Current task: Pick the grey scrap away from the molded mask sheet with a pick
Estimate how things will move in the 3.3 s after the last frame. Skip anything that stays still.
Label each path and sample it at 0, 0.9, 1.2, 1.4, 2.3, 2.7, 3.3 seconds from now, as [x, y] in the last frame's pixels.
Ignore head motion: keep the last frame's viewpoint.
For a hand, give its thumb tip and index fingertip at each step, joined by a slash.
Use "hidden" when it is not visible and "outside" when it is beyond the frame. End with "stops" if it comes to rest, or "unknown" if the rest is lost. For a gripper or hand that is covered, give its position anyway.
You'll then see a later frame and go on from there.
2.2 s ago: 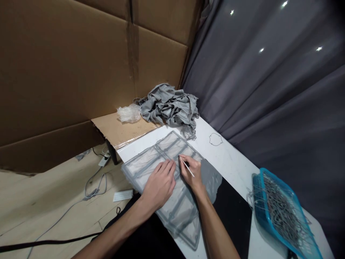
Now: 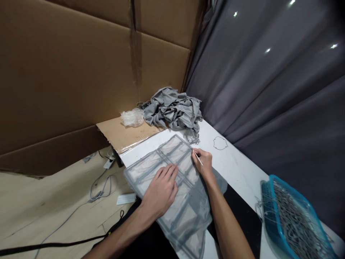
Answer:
thin white pick: [198, 158] [197, 158] [195, 162] [196, 158] [193, 164] [189, 172] [190, 171]
right hand: [192, 152]/[190, 154] [190, 153]/[188, 155] [190, 153]/[187, 156] [191, 151]/[189, 153] [182, 161]/[181, 163] [178, 165]/[178, 169] [179, 166]/[178, 169]

